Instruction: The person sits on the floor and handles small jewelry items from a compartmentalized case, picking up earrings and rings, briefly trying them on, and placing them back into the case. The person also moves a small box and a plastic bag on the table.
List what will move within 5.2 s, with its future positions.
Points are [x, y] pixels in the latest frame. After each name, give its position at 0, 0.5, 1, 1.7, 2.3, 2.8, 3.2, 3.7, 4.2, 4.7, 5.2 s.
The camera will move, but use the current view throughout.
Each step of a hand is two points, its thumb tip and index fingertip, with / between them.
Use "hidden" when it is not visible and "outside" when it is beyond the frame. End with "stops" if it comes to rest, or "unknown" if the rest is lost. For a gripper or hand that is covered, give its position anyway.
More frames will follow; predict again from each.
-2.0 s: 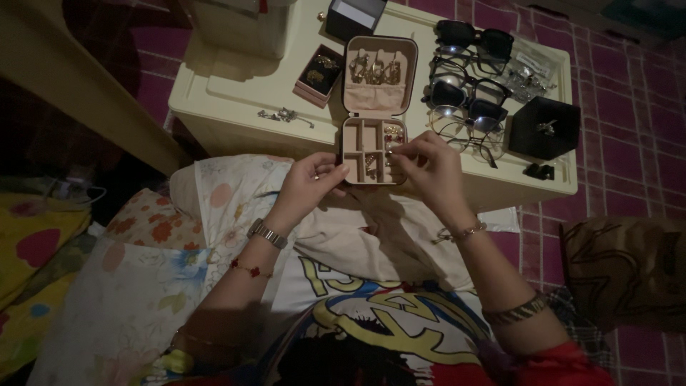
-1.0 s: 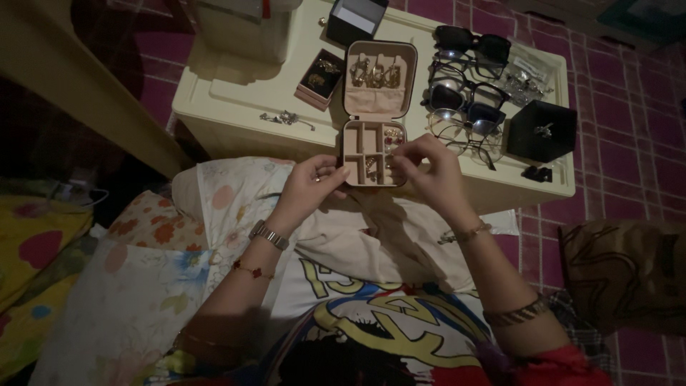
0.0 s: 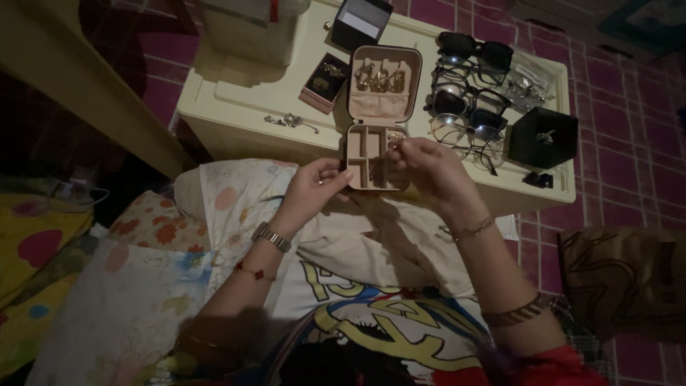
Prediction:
compartmentalized jewelry case: [381, 122] [381, 121] [379, 121] [381, 122] [380, 123] [382, 123] [381, 123] [379, 112] [379, 120] [380, 120] [395, 120]
silver chain with pendant: [292, 121] [292, 121] [292, 121] [292, 121] [292, 121] [292, 121] [292, 121] [292, 121] [284, 116] [352, 126] [433, 138]
small gold ring: [396, 148] [407, 108] [386, 131] hidden hidden hidden hidden hidden hidden hidden hidden
left hand: [347, 174]/[349, 166] [348, 173]/[348, 165] [346, 173]/[346, 163] [348, 175]/[348, 165] [346, 175]/[349, 167] [347, 176]/[348, 167] [348, 176]/[348, 169] [345, 175]/[350, 166] [344, 176]/[349, 174] [349, 161]/[348, 160] [368, 149]/[348, 129]
right hand: [406, 146]/[400, 151] [411, 115]/[409, 110] [393, 130]/[392, 127] [392, 174]/[391, 166] [393, 157]/[388, 150] [396, 184]/[396, 172] [383, 177]/[384, 173] [352, 149]/[348, 140] [278, 116]/[287, 110] [429, 65]/[429, 71] [459, 114]/[466, 129]

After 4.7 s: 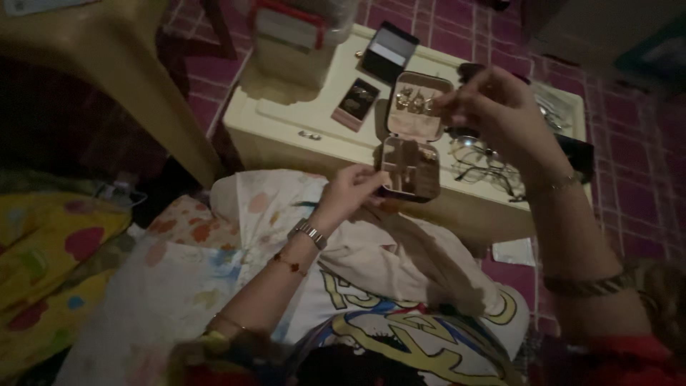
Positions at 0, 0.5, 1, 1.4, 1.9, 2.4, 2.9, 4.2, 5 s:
compartmentalized jewelry case: [414, 139] [424, 138] [432, 137] stops
silver chain with pendant: [387, 144] [467, 159] [476, 174] [471, 160] [457, 179] [457, 190] [450, 194] [447, 192] [438, 189]
left hand: [382, 175]/[379, 175] [402, 165]/[384, 146] [442, 167]/[444, 153] [443, 160]/[455, 165] [419, 179]/[431, 178] [414, 166]/[437, 183] [439, 208]/[443, 180] [444, 197]/[447, 192] [431, 190]/[436, 185]
right hand: [465, 91]/[465, 96] [490, 137]/[496, 150] [483, 143]/[473, 150] [495, 148]/[466, 151] [478, 172]/[470, 165] [467, 195]/[460, 176] [462, 199]/[457, 177] [459, 206]/[459, 202] [446, 203]/[445, 196]

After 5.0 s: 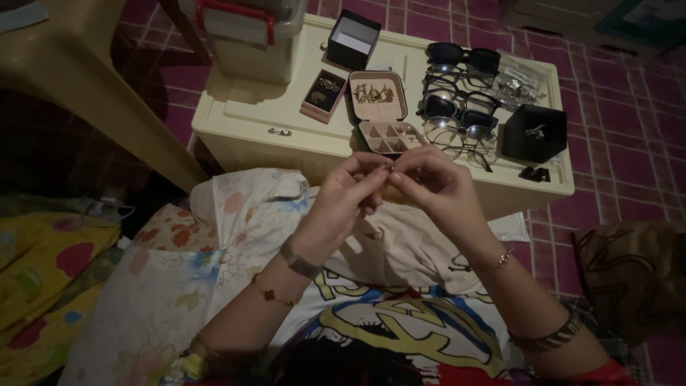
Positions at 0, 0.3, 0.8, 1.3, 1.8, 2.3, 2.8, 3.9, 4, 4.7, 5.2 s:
compartmentalized jewelry case: [383, 119] [383, 119] [383, 119] [383, 119] [383, 119] [383, 119] [383, 119] [383, 121] [385, 120] [387, 124] [340, 116]
silver chain with pendant: [391, 168] [390, 167] [406, 166] [406, 180] [397, 181] [373, 199] [380, 207] [388, 123] [390, 119] [359, 130] [337, 138]
small silver earrings: [280, 132] [280, 132] [296, 131] [312, 130] [328, 129] [368, 168] hidden hidden hidden hidden hidden
left hand: [381, 170]/[388, 165] [380, 172]/[385, 170] [289, 130]/[282, 127] [290, 132]/[282, 126] [329, 126]/[329, 126] [359, 159]/[366, 166] [383, 187]/[377, 188] [373, 172]/[373, 181] [373, 174]/[375, 182] [372, 175]/[376, 179] [306, 171]/[320, 171]
right hand: [396, 181]/[394, 174] [399, 179]/[398, 178] [415, 161]/[414, 167] [413, 170]/[402, 158] [406, 168]/[389, 165] [395, 158]/[383, 180] [390, 176]/[368, 180] [395, 119]/[386, 108] [397, 111]/[389, 102] [395, 132]/[387, 120] [381, 126]/[380, 120]

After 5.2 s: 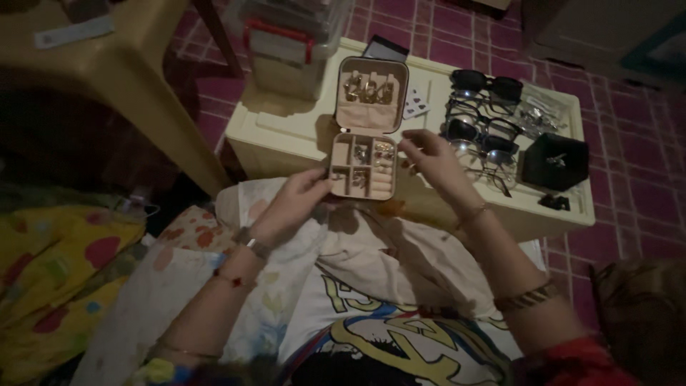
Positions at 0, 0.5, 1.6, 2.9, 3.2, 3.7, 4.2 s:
compartmentalized jewelry case: [367, 132] [326, 137] [335, 125] [343, 123] stops
silver chain with pendant: [361, 152] [320, 157] [338, 143] [345, 140] stops
left hand: [331, 182]/[343, 182] [286, 183]/[300, 179] [323, 175]/[329, 179] [435, 232]/[436, 228] [411, 199]/[417, 188] [379, 208]/[386, 200] [419, 233]/[412, 214]
right hand: [404, 144]/[403, 137] [359, 139]/[361, 125] [356, 106]/[362, 98] [416, 138]/[405, 136] [388, 185]/[379, 170] [413, 215]/[400, 216] [460, 131]/[444, 139]

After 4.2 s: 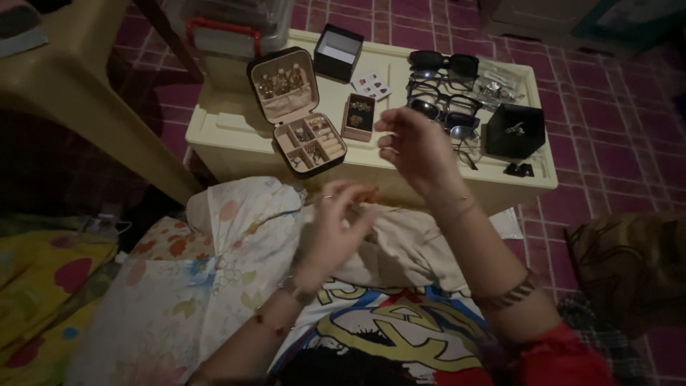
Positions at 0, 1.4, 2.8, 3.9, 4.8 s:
small pink box with black lining: [359, 117] [359, 117] [359, 117] [359, 117] [348, 102]
left hand: [377, 213]/[371, 196] [347, 158]/[352, 168] [364, 195]/[367, 184] [340, 180]/[336, 164] [352, 147]/[361, 125]
right hand: [404, 109]/[390, 118] [334, 254]/[317, 264] [368, 191]/[348, 192] [371, 107]/[358, 104] [360, 102]/[352, 98]

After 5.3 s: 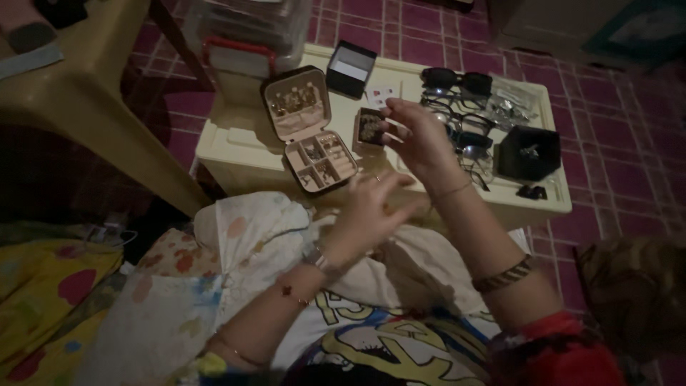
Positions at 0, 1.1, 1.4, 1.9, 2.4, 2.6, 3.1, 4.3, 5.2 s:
left hand: [419, 209]/[412, 188] [411, 223]/[403, 216] [421, 221]/[407, 205] [375, 159]/[371, 160] [373, 174]/[364, 178] [371, 177]/[362, 179] [336, 162]/[333, 164] [324, 213]/[331, 213] [343, 217]/[342, 199]
right hand: [395, 106]/[386, 102] [379, 101]/[376, 98] [356, 133]/[353, 129] [354, 155]/[343, 151] [344, 198]/[341, 179] [350, 165]/[345, 153] [359, 200]/[353, 164] [382, 199]/[377, 196] [345, 204]/[338, 193]

